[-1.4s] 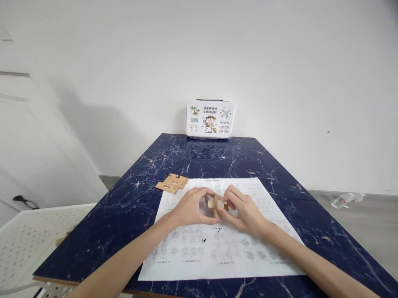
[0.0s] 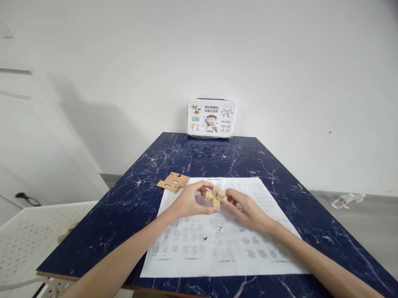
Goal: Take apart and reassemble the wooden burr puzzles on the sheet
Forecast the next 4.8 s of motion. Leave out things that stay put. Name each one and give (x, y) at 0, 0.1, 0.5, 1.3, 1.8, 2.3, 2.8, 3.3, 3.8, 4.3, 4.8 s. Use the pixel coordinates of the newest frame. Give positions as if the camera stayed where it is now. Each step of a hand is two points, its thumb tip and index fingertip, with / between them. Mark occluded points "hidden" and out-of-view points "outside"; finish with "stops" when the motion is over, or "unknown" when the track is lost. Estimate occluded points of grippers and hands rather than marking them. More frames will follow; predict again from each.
pale notched wooden burr block: (216, 199) (218, 201) (216, 196) (193, 185) (192, 180) stops
pale notched wooden burr block: (210, 195) (210, 197) (208, 200) (214, 191) (213, 198) (217, 203) (219, 206) (206, 186) (205, 189) (207, 192) (201, 189)
pale notched wooden burr block: (222, 196) (223, 197) (223, 201) (223, 193) (223, 197) (225, 195) (222, 195) (225, 181) (218, 187) (212, 185) (205, 183)
left hand: (219, 213)/(217, 191) (220, 215)/(217, 192) (219, 210)/(216, 188) (199, 189)/(197, 173) (216, 200)/(213, 200) (222, 210)/(214, 208) (221, 210)/(216, 211) (208, 188)/(202, 192) (209, 194)/(202, 192) (213, 199)/(217, 186) (205, 190)/(209, 183)
right hand: (224, 202)/(225, 206) (224, 203)/(225, 206) (223, 204)/(223, 206) (228, 191)/(225, 196) (223, 198)/(223, 204) (223, 195)/(232, 203) (227, 188)/(242, 204) (232, 183)/(242, 199) (223, 196)/(227, 200) (223, 200)/(214, 191) (224, 199)/(218, 194)

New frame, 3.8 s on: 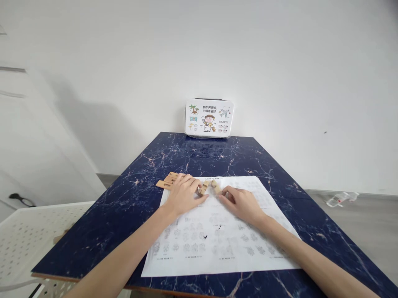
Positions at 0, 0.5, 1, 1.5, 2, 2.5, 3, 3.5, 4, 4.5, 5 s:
pale notched wooden burr block: (216, 187) (209, 185) (203, 183) stops
left hand: (207, 194)/(199, 191) (210, 199)/(215, 186) (203, 190)/(206, 182) (209, 204)/(208, 207) stops
right hand: (220, 196)/(224, 200) (220, 200)/(212, 191) (221, 199)/(216, 194) stops

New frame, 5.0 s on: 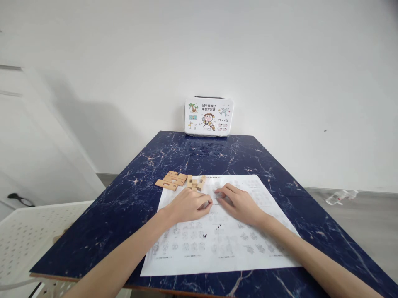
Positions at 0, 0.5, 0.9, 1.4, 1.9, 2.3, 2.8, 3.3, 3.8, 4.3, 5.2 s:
flat slotted wooden puzzle slat: (165, 185) (165, 185) (165, 185) (165, 185) (165, 185) (165, 185) hidden hidden hidden hidden (226, 194)
flat slotted wooden puzzle slat: (173, 180) (173, 180) (173, 180) (173, 180) (173, 180) hidden hidden hidden hidden hidden (223, 196)
flat wooden slat with side notch: (178, 175) (178, 175) (178, 175) (178, 175) (178, 175) (180, 175) (182, 176) (182, 174) (182, 174) (183, 173) (221, 199)
left hand: (209, 204)/(207, 207) (209, 204)/(207, 207) (209, 204)/(207, 207) (209, 204)/(207, 207) (205, 195)/(205, 197) (187, 173)/(186, 175) (180, 171)/(175, 176) (180, 170)/(174, 176) (181, 170)/(173, 176) (183, 172)/(175, 173) (214, 188)/(217, 195)
right hand: (221, 198)/(216, 194) (221, 198)/(216, 194) (221, 198)/(216, 194) (221, 197)/(216, 195) (221, 198)/(216, 195) (222, 198)/(216, 195) (221, 198)/(216, 194) (222, 198)/(216, 195) (222, 198)/(216, 195) (222, 198)/(216, 195) (212, 224)/(216, 220)

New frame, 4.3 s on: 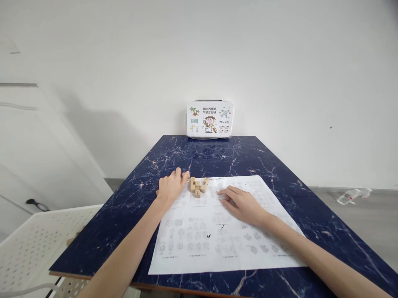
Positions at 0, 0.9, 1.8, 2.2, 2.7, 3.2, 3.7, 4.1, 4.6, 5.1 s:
flat slotted wooden puzzle slat: hidden (228, 194) (212, 217) (227, 188) (231, 176) (234, 171) (231, 174) (230, 174) (227, 175) (227, 177)
flat slotted wooden puzzle slat: hidden (224, 197) (218, 188) (217, 187) (215, 183) (218, 177) (222, 180) (220, 179) (220, 181) (219, 182)
flat wooden slat with side notch: (186, 175) (223, 200) (212, 202) (209, 201) (214, 214) stops
left hand: (186, 174)/(179, 176) (216, 189)/(219, 196) (213, 184)/(223, 193) (217, 185)/(224, 193) (217, 184)/(224, 186) (214, 183)/(220, 186) (216, 185)/(222, 187) (215, 184)/(219, 188) stops
right hand: (225, 199)/(219, 196) (216, 224)/(220, 221) (216, 206)/(221, 215) (232, 181)/(235, 193) (239, 175)/(239, 187) (237, 177)/(237, 181) (233, 183)/(231, 181) (233, 186)/(230, 183) (233, 189)/(229, 186) (232, 189)/(229, 187)

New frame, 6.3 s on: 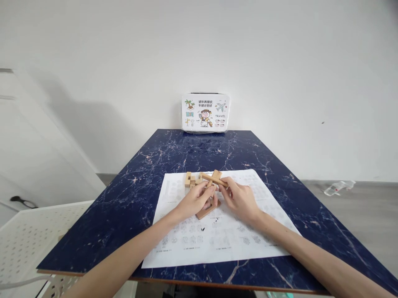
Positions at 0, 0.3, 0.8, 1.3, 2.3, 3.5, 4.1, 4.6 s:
flat slotted wooden puzzle slat: (214, 180) (214, 180) (214, 179) (214, 179) (211, 181) (202, 174) stops
flat slotted wooden puzzle slat: (215, 176) (215, 176) (215, 176) (215, 176) (212, 177) (206, 178) stops
flat wooden slat with side notch: (207, 210) (207, 210) (207, 210) (207, 210) (207, 210) (219, 175) stops
left hand: (218, 186)/(218, 195) (218, 186)/(219, 193) (218, 186)/(218, 194) (217, 187)/(218, 193) (212, 182)/(215, 192) (207, 179)/(210, 185) (207, 179)/(209, 188) (207, 179)/(209, 188)
right hand: (222, 187)/(221, 186) (222, 187)/(220, 186) (222, 186)/(221, 188) (223, 185)/(220, 187) (218, 189)/(214, 187) (225, 180)/(222, 179) stops

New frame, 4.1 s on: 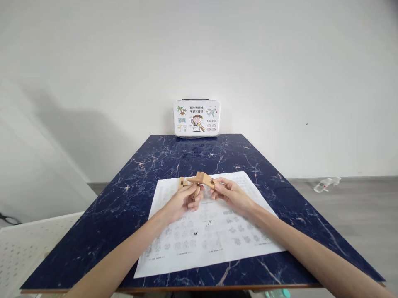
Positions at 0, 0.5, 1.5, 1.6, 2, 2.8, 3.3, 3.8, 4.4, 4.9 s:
flat slotted wooden puzzle slat: (195, 180) (194, 179) (192, 190) (192, 190) (193, 191) (197, 191) (196, 191) (197, 189) (196, 198) (197, 186)
flat slotted wooden puzzle slat: (199, 183) (199, 182) (202, 188) (201, 187) (203, 191) (204, 192) (204, 193) (204, 189) (199, 191) (201, 184)
flat wooden slat with side notch: (208, 181) (207, 181) (203, 188) (203, 189) (203, 193) (205, 196) (204, 196) (205, 194) (201, 200) (205, 192)
left hand: (199, 184)/(201, 193) (199, 184)/(201, 193) (209, 202)/(207, 203) (209, 204)/(208, 204) (211, 207)/(209, 206) (212, 210)/(208, 214) (211, 210)/(203, 215) (203, 193)/(204, 212) (193, 185)/(201, 208) unknown
right hand: (215, 186)/(212, 187) (215, 184)/(216, 192) (212, 191)/(214, 198) (212, 192)/(215, 199) (213, 195)/(219, 201) (212, 198)/(215, 205) (212, 198)/(219, 207) (212, 196)/(213, 203) (205, 203)/(206, 209) (207, 194)/(206, 200)

